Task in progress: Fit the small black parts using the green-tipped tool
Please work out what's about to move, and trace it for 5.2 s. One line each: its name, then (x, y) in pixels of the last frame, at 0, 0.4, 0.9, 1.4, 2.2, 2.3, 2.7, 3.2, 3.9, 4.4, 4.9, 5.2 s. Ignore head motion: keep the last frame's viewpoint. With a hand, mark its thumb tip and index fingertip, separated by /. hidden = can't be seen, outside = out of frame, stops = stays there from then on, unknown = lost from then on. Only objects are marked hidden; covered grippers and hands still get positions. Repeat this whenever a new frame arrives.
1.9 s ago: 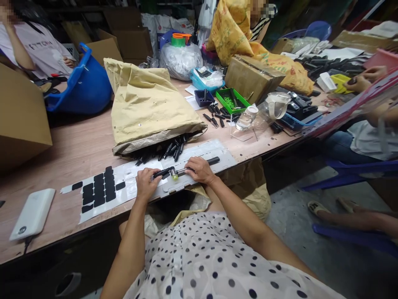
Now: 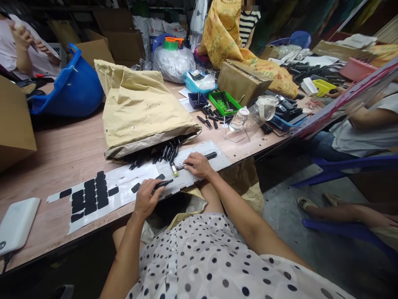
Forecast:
small green-tipped mallet with black handle: (183, 166) (184, 165) (184, 165) (184, 165) (184, 167) (183, 165) (169, 174) (173, 174) (187, 165) stops
slim black plastic part: (164, 184) (179, 208) hidden hidden hidden hidden hidden hidden hidden hidden hidden hidden
slim black plastic part: hidden hidden hidden hidden (157, 179) (157, 179) (157, 179) (156, 178) (157, 178) (174, 204) hidden hidden
left hand: (163, 187)/(164, 185) (177, 210)/(180, 209) (176, 195)/(176, 197) (143, 159)/(141, 160) (158, 181)/(158, 178) (158, 181)/(158, 178) (159, 179)/(159, 178) (159, 179)/(160, 176) (158, 179)/(159, 177) (174, 204)/(176, 203) (175, 211)/(174, 211) (175, 181)/(174, 185)
right hand: (184, 166)/(182, 165) (184, 166)/(183, 165) (184, 167)/(183, 165) (184, 167)/(183, 165) (183, 166)/(183, 166) (181, 166)/(181, 166) (168, 175)/(166, 174) (172, 174)/(170, 173) (186, 166)/(185, 165) stops

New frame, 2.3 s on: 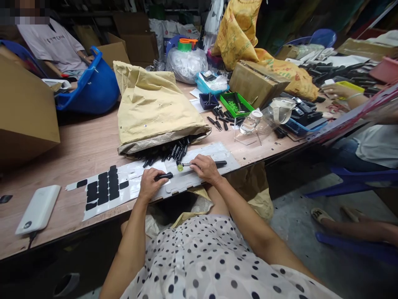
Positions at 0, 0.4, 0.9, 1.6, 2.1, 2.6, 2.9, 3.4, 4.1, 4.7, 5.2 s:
small green-tipped mallet with black handle: (190, 164) (175, 172) (179, 172) (193, 165) (192, 165) (192, 164) (192, 165) (193, 166) (194, 166) (177, 169) (184, 168)
slim black plastic part: (164, 176) (164, 176) (163, 175) (164, 175) (179, 202) hidden hidden hidden hidden hidden hidden
slim black plastic part: hidden hidden hidden hidden hidden hidden hidden (169, 153) (166, 173) stops
left hand: (165, 178)/(165, 175) (166, 177)/(166, 175) (165, 176)/(166, 174) (165, 176)/(166, 174) (179, 202)/(181, 201) (179, 209)/(179, 209) (181, 179)/(181, 183) (169, 155)/(168, 155) (167, 175)/(167, 172) stops
right hand: (188, 165)/(187, 165) (175, 173)/(172, 172) (179, 172)/(176, 171) (193, 165)/(191, 164) (193, 166)/(191, 164) (193, 166)/(192, 164) (192, 167)/(192, 166) (192, 167)/(192, 166) (192, 166)/(192, 166) (176, 170)/(176, 172) (182, 169)/(181, 169)

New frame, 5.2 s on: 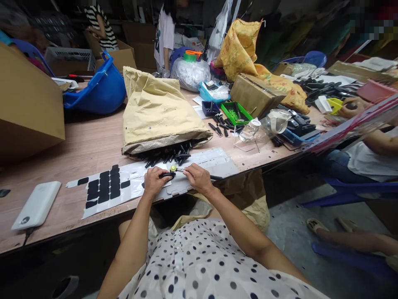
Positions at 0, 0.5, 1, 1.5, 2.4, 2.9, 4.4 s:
small green-tipped mallet with black handle: (184, 171) (191, 175) (190, 174) (189, 174) (189, 174) (190, 174) (188, 168)
slim black plastic part: (167, 174) (167, 175) (179, 204) hidden hidden hidden hidden
slim black plastic part: hidden hidden hidden hidden (149, 165) (166, 178) (167, 175)
left hand: (169, 176)/(168, 174) (168, 176)/(168, 174) (179, 205)/(180, 203) (179, 209)/(180, 210) (148, 167)/(148, 167) (167, 179)/(167, 176) (166, 176)/(168, 174)
right hand: (183, 171)/(181, 172) (190, 175)/(190, 175) (188, 174)/(189, 173) (188, 174)/(189, 173) (188, 174)/(189, 173) (189, 173)/(190, 173) (188, 168)/(186, 170)

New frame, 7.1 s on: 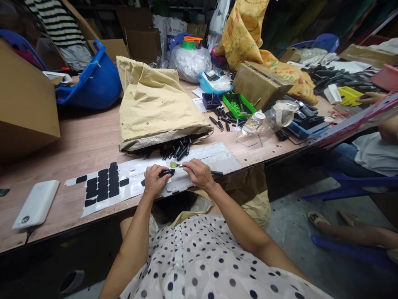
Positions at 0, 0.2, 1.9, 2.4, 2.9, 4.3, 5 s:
slim black plastic part: (167, 172) (167, 172) (179, 203) hidden hidden hidden hidden
slim black plastic part: hidden hidden hidden hidden (172, 151) (167, 171) (169, 170)
left hand: (168, 174)/(168, 170) (168, 173)/(168, 171) (179, 203)/(180, 202) (181, 194)/(182, 194) (173, 152)/(172, 154) (169, 171)/(168, 171) (169, 171)/(169, 170)
right hand: (184, 167)/(180, 166) (180, 168)/(176, 167) (190, 165)/(190, 164) (191, 166)/(189, 164) (190, 166)/(189, 164) (179, 169)/(176, 168) (188, 165)/(185, 164)

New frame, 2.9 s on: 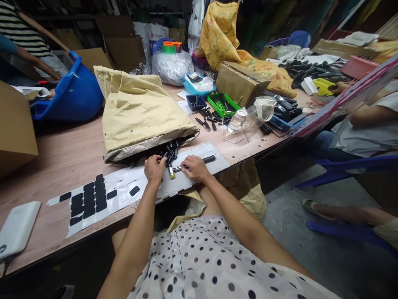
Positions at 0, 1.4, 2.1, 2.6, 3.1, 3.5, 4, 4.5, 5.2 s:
small green-tipped mallet with black handle: (182, 168) (170, 172) (179, 167) (182, 168) (181, 168) (182, 169) (181, 168) (182, 170) (169, 174)
slim black plastic part: (162, 157) (159, 178) (160, 176) (162, 183) hidden hidden hidden hidden hidden
left hand: (163, 158)/(162, 160) (161, 178)/(160, 177) (161, 177)/(161, 176) (162, 186)/(164, 184) (169, 213)/(171, 211) (161, 177)/(164, 176) (155, 160)/(155, 159) (157, 180)/(159, 176) (159, 179)/(160, 177)
right hand: (182, 169)/(180, 168) (170, 174)/(167, 173) (179, 169)/(176, 168) (181, 168)/(180, 168) (181, 168)/(180, 168) (181, 168)/(180, 168) (180, 168)/(179, 168) (181, 169)/(180, 169) (169, 174)/(167, 174)

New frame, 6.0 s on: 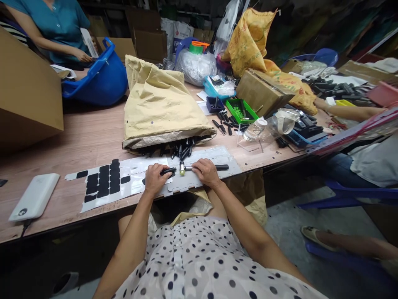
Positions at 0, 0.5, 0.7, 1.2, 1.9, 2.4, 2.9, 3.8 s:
small green-tipped mallet with black handle: (192, 169) (191, 168) (190, 168) (190, 168) (190, 168) (190, 169) (180, 168) (191, 167)
slim black plastic part: (168, 170) (178, 190) (180, 205) hidden hidden hidden hidden hidden
left hand: (168, 172)/(169, 170) (177, 192)/(179, 190) (179, 206)/(180, 207) (175, 179)/(174, 181) (160, 168)/(159, 168) (167, 172)/(168, 169) stops
right hand: (191, 167)/(190, 168) (191, 168)/(190, 168) (191, 168)/(189, 168) (190, 168)/(189, 168) (190, 168)/(189, 167) (190, 168)/(187, 167) (180, 169)/(174, 167) (191, 167)/(188, 166)

